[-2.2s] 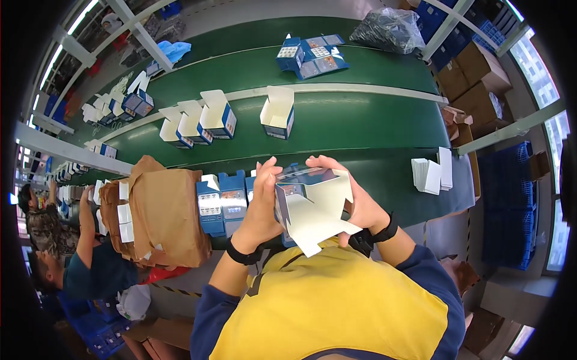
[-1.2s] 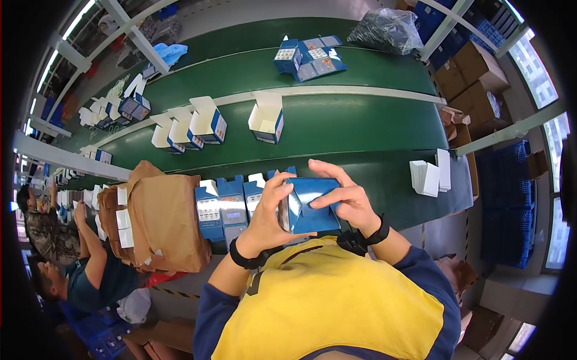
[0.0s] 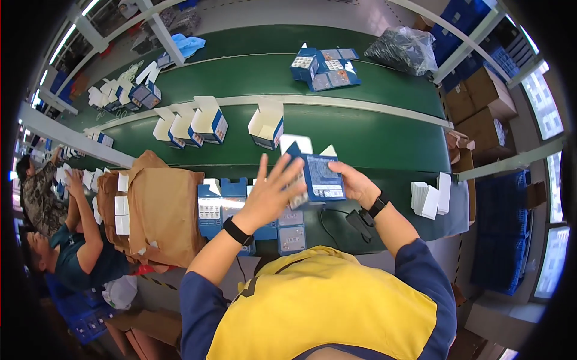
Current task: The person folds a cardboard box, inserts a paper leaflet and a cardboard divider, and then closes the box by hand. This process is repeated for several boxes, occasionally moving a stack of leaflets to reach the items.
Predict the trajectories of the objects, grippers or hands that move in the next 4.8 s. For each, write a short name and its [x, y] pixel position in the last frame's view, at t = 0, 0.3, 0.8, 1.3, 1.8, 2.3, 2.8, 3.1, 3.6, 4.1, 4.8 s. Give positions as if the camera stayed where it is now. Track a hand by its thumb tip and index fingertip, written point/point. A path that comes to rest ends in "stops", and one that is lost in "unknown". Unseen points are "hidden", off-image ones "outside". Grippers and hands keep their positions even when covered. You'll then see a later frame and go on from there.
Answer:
blue cardboard box: [314, 175] [288, 120] [278, 121] stops
blue cardboard box: [281, 220] [281, 220] [277, 210] [304, 205] [324, 208] [337, 211] [337, 207] [330, 207] [341, 205] [344, 209] [298, 123]
left hand: [288, 197]/[300, 172] [268, 222]/[250, 195] [269, 213]/[249, 190] [280, 190]/[294, 176] [306, 216]/[287, 168] [314, 224]/[320, 204] [316, 233]/[313, 195] [313, 230]/[320, 194] [332, 227]/[311, 170] [331, 244]/[341, 218] [276, 219]/[256, 196]
right hand: [326, 161]/[316, 155] [291, 138]/[315, 108] [300, 210]/[294, 199] [306, 209]/[323, 160] [333, 238]/[337, 154] [359, 204]/[350, 151] [328, 213]/[327, 187] [317, 200]/[317, 174] [367, 182]/[340, 151] [355, 165]/[340, 162] [301, 145]/[321, 112]

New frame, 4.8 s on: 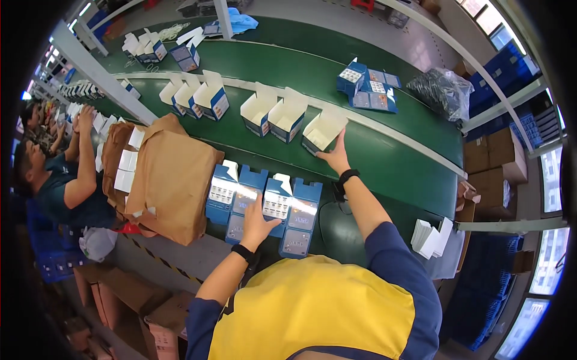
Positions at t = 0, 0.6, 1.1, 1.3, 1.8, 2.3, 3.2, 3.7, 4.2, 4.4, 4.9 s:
blue cardboard box: [292, 211] [302, 212] [385, 235] [429, 255] [442, 258] [475, 268] [397, 256] [420, 254] [387, 216] [375, 146] [362, 144]
blue cardboard box: hidden hidden hidden hidden hidden hidden hidden hidden [343, 230] [343, 230] [335, 221]
left hand: [274, 218]/[261, 191] [274, 215]/[258, 189] [319, 202]/[311, 175] [345, 251]/[351, 205] [321, 237]/[329, 190] [334, 240]/[350, 226] [317, 257]/[332, 217] [341, 259]/[347, 212] [328, 214]/[352, 203] [295, 208]/[286, 180] [305, 218]/[290, 197]
right hand: [318, 152]/[346, 126] [311, 228]/[319, 206] [325, 229]/[346, 190] [338, 227]/[379, 176] [345, 259]/[378, 189] [365, 234]/[377, 188] [331, 231]/[335, 205] [371, 224]/[356, 196] [369, 198]/[352, 189] [348, 157]/[364, 139] [335, 214]/[335, 204]

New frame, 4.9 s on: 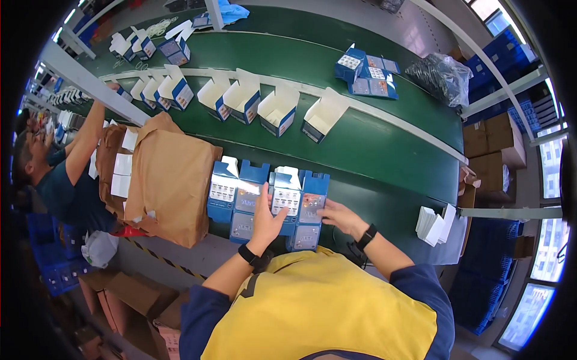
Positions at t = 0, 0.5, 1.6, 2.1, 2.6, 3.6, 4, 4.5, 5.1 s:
blue cardboard box: [299, 205] [367, 226] [399, 241] [394, 234] [387, 240] [416, 222] [363, 133] [375, 136] [375, 136]
blue cardboard box: hidden hidden hidden hidden hidden hidden [300, 206] [305, 208] [345, 197]
left hand: [286, 209]/[271, 186] [328, 193]/[318, 171] [330, 226]/[330, 181] [339, 248]/[351, 220] [330, 247]/[342, 213] [328, 223]/[354, 216] [277, 209]/[265, 184] [282, 207]/[270, 197] [330, 182]/[321, 161]
right hand: [320, 205]/[322, 194] [326, 242]/[343, 201] [365, 259]/[377, 188] [371, 225]/[378, 182] [349, 225]/[356, 194] [368, 187]/[349, 179] [331, 145]/[360, 123] [323, 219]/[330, 204] [346, 231]/[353, 198]

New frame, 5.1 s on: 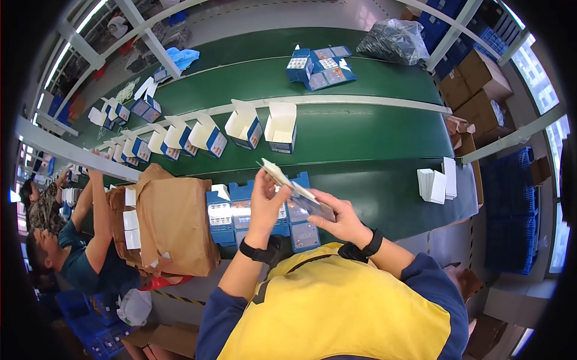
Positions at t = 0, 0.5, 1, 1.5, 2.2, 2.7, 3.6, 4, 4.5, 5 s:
blue cardboard box: [298, 192] [336, 191] [337, 202] [334, 204] [350, 197] [352, 195] [380, 189] [319, 124] stops
blue cardboard box: hidden hidden hidden hidden hidden hidden hidden [297, 209] [300, 208] [338, 195]
left hand: [281, 182]/[272, 166] [318, 219]/[304, 171] [317, 216]/[297, 185] [309, 202]/[294, 183] [327, 224]/[329, 198] [329, 225]/[336, 192] [343, 221]/[345, 187] [283, 210]/[260, 185] [293, 219]/[271, 193] [322, 184]/[308, 165]
right hand: [311, 223]/[308, 190] [338, 226]/[353, 151] [344, 248]/[336, 165] [361, 262]/[336, 174] [350, 193]/[341, 168] [338, 203]/[336, 175] [371, 159]/[355, 146] [324, 143]/[335, 116] [317, 218]/[317, 198] [338, 230]/[343, 180]

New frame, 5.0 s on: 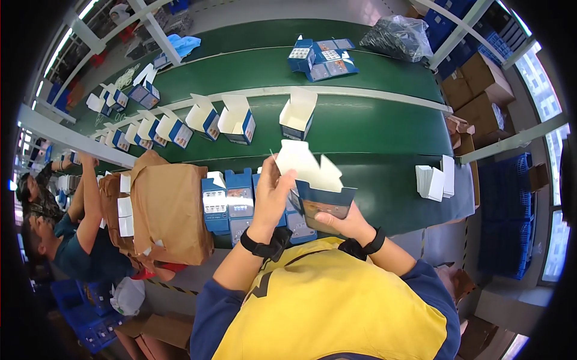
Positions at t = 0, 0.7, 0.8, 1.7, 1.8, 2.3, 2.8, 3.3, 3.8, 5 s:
blue cardboard box: [316, 189] [348, 194] [355, 194] [351, 195] [350, 194] [384, 185] [330, 115] [314, 117] stops
blue cardboard box: hidden hidden hidden hidden hidden hidden [296, 200] [300, 200] [336, 195] [372, 190]
left hand: [298, 177]/[287, 156] [323, 212]/[319, 176] [331, 217]/[332, 187] [326, 222]/[329, 182] [326, 224]/[328, 178] [346, 217]/[323, 162] [282, 200]/[262, 174] [289, 204]/[267, 184] [316, 174]/[309, 163] [356, 218]/[361, 184]
right hand: [316, 225]/[324, 173] [349, 226]/[352, 152] [351, 211]/[357, 148] [333, 197]/[328, 166] [332, 197]/[326, 166] [385, 159]/[368, 129] [321, 136]/[332, 110] [319, 197]/[320, 184] [336, 216]/[338, 175] [374, 189]/[371, 153]

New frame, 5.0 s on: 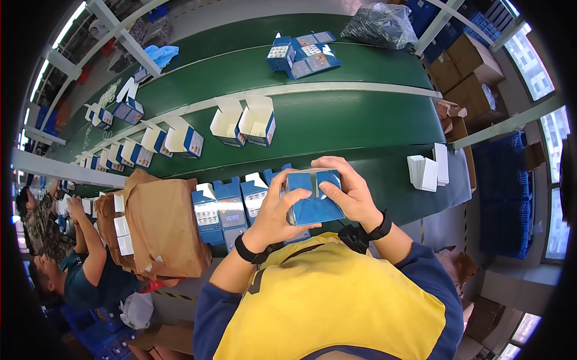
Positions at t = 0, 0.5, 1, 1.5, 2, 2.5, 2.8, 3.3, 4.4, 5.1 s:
blue cardboard box: [315, 197] [313, 201] [329, 192] [305, 184] [283, 120] stops
blue cardboard box: hidden hidden hidden hidden [287, 203] [297, 193] [311, 185] [340, 178] [343, 193] [349, 192]
left hand: [316, 225]/[310, 189] [312, 226]/[304, 185] [336, 217]/[309, 166] [298, 209]/[319, 209] [280, 206]/[256, 192] [274, 182]/[265, 175] [297, 170]/[291, 161] [348, 221]/[335, 172] [341, 221]/[329, 184] [348, 222]/[337, 170]
right hand: [325, 194]/[321, 154] [316, 199]/[305, 169] [356, 164]/[334, 138] [322, 167]/[303, 161] [299, 151]/[316, 126] [314, 209]/[317, 177] [321, 231]/[317, 179] [339, 196]/[354, 134] [353, 195]/[345, 160] [359, 185]/[342, 148]

